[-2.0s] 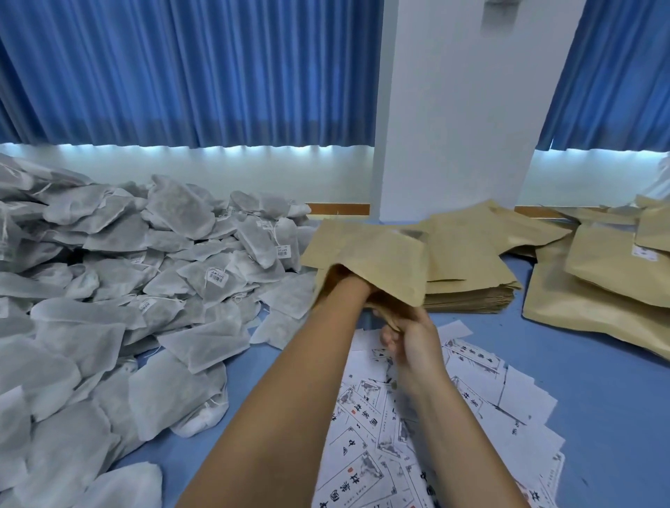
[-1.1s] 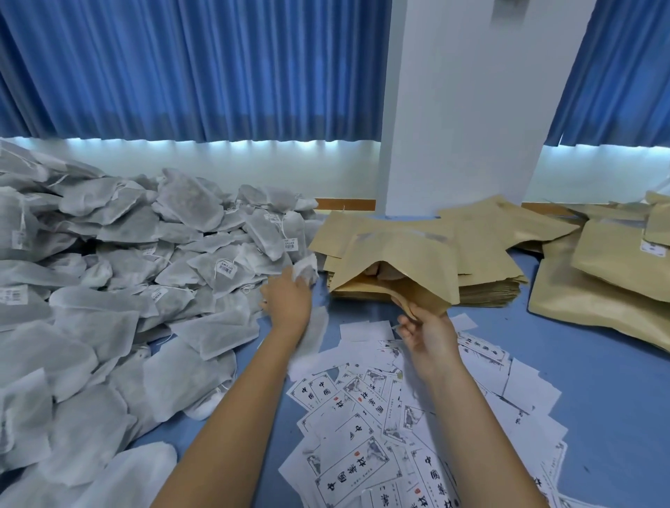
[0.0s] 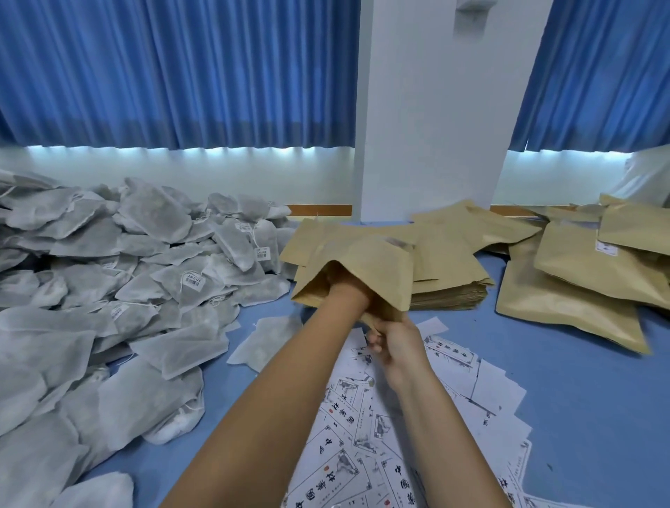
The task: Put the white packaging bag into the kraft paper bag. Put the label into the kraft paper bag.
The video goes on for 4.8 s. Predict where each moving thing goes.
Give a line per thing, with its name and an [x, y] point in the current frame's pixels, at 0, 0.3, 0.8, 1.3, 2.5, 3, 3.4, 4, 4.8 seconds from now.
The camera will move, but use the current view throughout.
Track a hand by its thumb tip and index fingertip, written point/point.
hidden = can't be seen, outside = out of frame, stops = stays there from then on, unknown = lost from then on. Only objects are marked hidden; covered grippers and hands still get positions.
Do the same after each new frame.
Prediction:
kraft paper bag with window: [358, 268] [376, 273] [378, 274] [376, 270] [375, 268] [370, 270] [365, 266] [369, 279] [353, 281]
white printed label: hidden hidden [353, 336] [391, 326] hidden hidden hidden hidden hidden
left hand: [360, 293]/[352, 271] [367, 343]/[371, 352] [346, 356]/[351, 351] [377, 305]/[392, 301] [395, 309]/[407, 294] [374, 311]/[374, 306] [375, 304]/[385, 312] [405, 320]/[394, 342] [346, 310]/[342, 311]
right hand: [374, 329]/[374, 306] [391, 315]/[396, 303] [393, 318]/[394, 309] [387, 319]/[384, 311] [394, 322]/[393, 304] [384, 322]/[389, 313] [387, 323]/[388, 318] [410, 300]/[393, 313] [410, 305]/[410, 309]

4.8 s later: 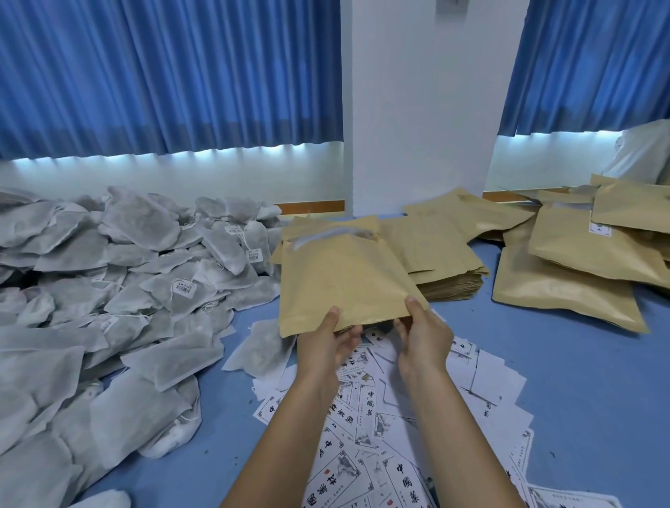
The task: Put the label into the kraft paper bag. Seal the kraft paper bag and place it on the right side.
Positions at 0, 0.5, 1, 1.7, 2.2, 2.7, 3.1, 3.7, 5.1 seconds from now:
kraft paper bag with window: [345, 279] [346, 280] [346, 279] [372, 274] [376, 275] [377, 275] [378, 276] [369, 275] [337, 279]
left hand: [340, 308]/[336, 309] [341, 310]/[338, 313] [343, 311]/[340, 314] [344, 317]/[347, 326] [340, 309]/[342, 322] [339, 305]/[333, 331] [338, 305]/[331, 334] [325, 301]/[315, 329] [339, 315]/[335, 317]
right hand: [405, 299]/[405, 303] [390, 304]/[395, 307] [385, 307]/[391, 309] [358, 311]/[359, 311] [356, 313]/[365, 310] [369, 309]/[376, 306] [373, 307]/[382, 302] [398, 303]/[409, 308] [381, 308]/[384, 317]

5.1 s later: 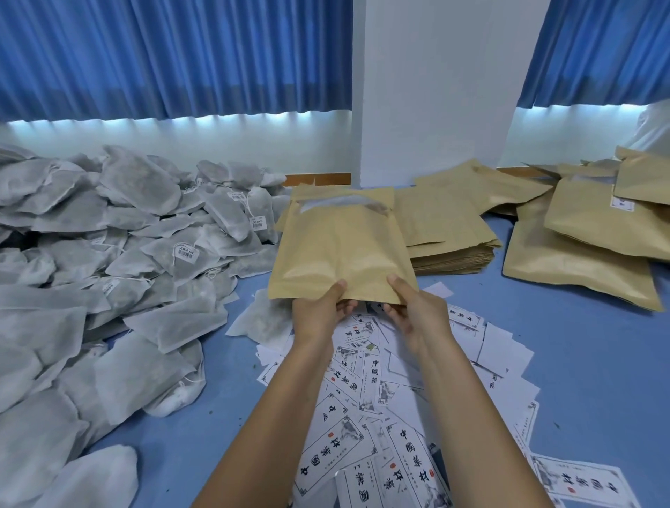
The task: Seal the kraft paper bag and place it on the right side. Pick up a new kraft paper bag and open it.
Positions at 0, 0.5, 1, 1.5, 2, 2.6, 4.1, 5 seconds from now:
kraft paper bag with window: [342, 249] [378, 216] [521, 229] [481, 175] stops
kraft paper bag with white sticker: hidden hidden [370, 212] [374, 217] [377, 227] [360, 240] [343, 233] [339, 242]
left hand: [345, 284]/[341, 286] [343, 266]/[342, 261] [508, 254]/[505, 252] [388, 265]/[390, 259] [341, 268]/[362, 264] [373, 299]/[372, 277] [353, 291]/[349, 286] [351, 297]/[348, 275]
right hand: [389, 278]/[392, 287] [440, 273]/[427, 268] [594, 287]/[598, 276] [462, 248]/[457, 239] [417, 256]/[413, 250] [408, 250]/[380, 258] [364, 294]/[359, 288] [363, 293]/[353, 295]

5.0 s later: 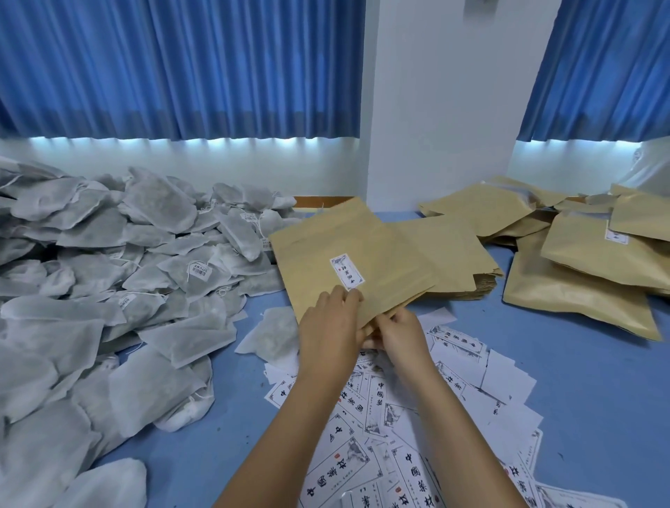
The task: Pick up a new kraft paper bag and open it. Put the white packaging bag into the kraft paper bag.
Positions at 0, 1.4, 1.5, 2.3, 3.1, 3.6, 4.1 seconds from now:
kraft paper bag with white sticker: [351, 266] [370, 265] [370, 265] [392, 263] [406, 258] [331, 259] [383, 252]
white mesh sachet: [271, 334] [271, 334] [271, 334] [272, 280] [390, 287] hidden hidden
triangular white mesh sachet: [188, 340] [188, 340] [175, 333] hidden hidden hidden hidden
left hand: [358, 319]/[356, 298] [292, 289]/[287, 276] [240, 325]/[215, 305] [297, 287]/[260, 260] [364, 290]/[366, 284] [353, 259]/[350, 258] [339, 246]/[363, 253]
right hand: [370, 316]/[360, 318] [409, 315]/[393, 296] [409, 311]/[399, 302] [410, 301]/[401, 287] [396, 309]/[402, 285] [355, 313]/[347, 290] [397, 286]/[395, 270]

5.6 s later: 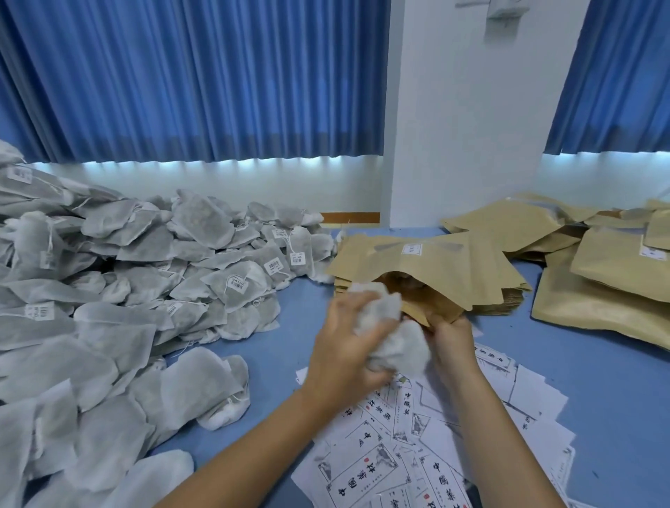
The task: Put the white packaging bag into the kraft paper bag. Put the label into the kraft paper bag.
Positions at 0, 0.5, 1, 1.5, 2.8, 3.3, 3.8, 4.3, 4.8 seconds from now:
kraft paper bag with white sticker: [410, 272] [398, 267] [398, 272] [398, 275] [401, 274] [407, 279] [386, 287] stops
oblong white mesh sachet: [389, 331] [361, 296] [378, 290] [397, 284] hidden hidden hidden hidden hidden
left hand: [391, 349]/[399, 315] [405, 287]/[400, 269] [420, 303]/[418, 316] [373, 336]/[376, 336] [386, 311]/[400, 286] [439, 331]/[442, 362] [371, 314]/[372, 310] stops
right hand: [426, 313]/[424, 299] [414, 317]/[412, 297] [421, 317]/[421, 308] [419, 315]/[420, 303] [414, 313]/[412, 308] [449, 305]/[438, 302] [445, 315]/[445, 317] [435, 317]/[439, 325] [418, 322]/[428, 321]

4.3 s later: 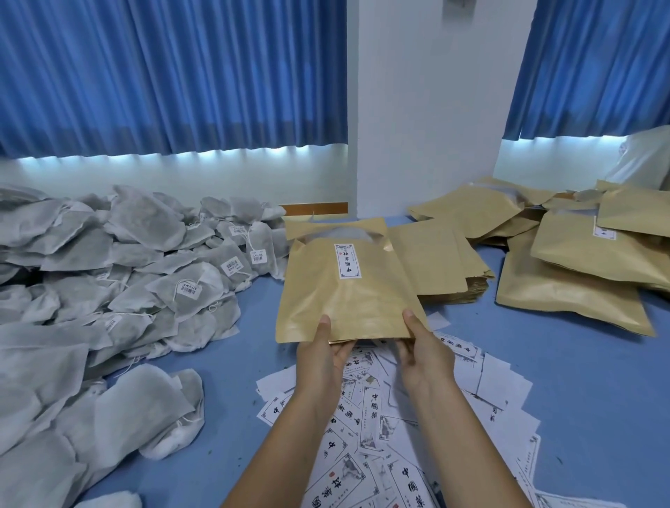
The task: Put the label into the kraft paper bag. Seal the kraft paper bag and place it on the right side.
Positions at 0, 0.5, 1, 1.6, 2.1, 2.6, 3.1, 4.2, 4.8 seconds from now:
kraft paper bag with white sticker: [348, 284] [350, 284] [358, 284] [365, 287] [379, 286] [387, 286] [382, 285] [360, 281] [542, 259]
left hand: [330, 316]/[332, 311] [329, 315]/[335, 311] [333, 316]/[331, 314] [348, 323]/[341, 320] [346, 322]/[349, 328] [340, 318]/[341, 346] [327, 312]/[333, 337] [338, 314]/[329, 308] [498, 282]/[493, 269]
right hand: [401, 312]/[405, 320] [383, 318]/[393, 317] [383, 315]/[397, 308] [364, 324]/[375, 320] [346, 327]/[346, 329] [348, 330]/[350, 326] [364, 320]/[369, 317] [408, 317]/[409, 305] [604, 327]/[617, 285]

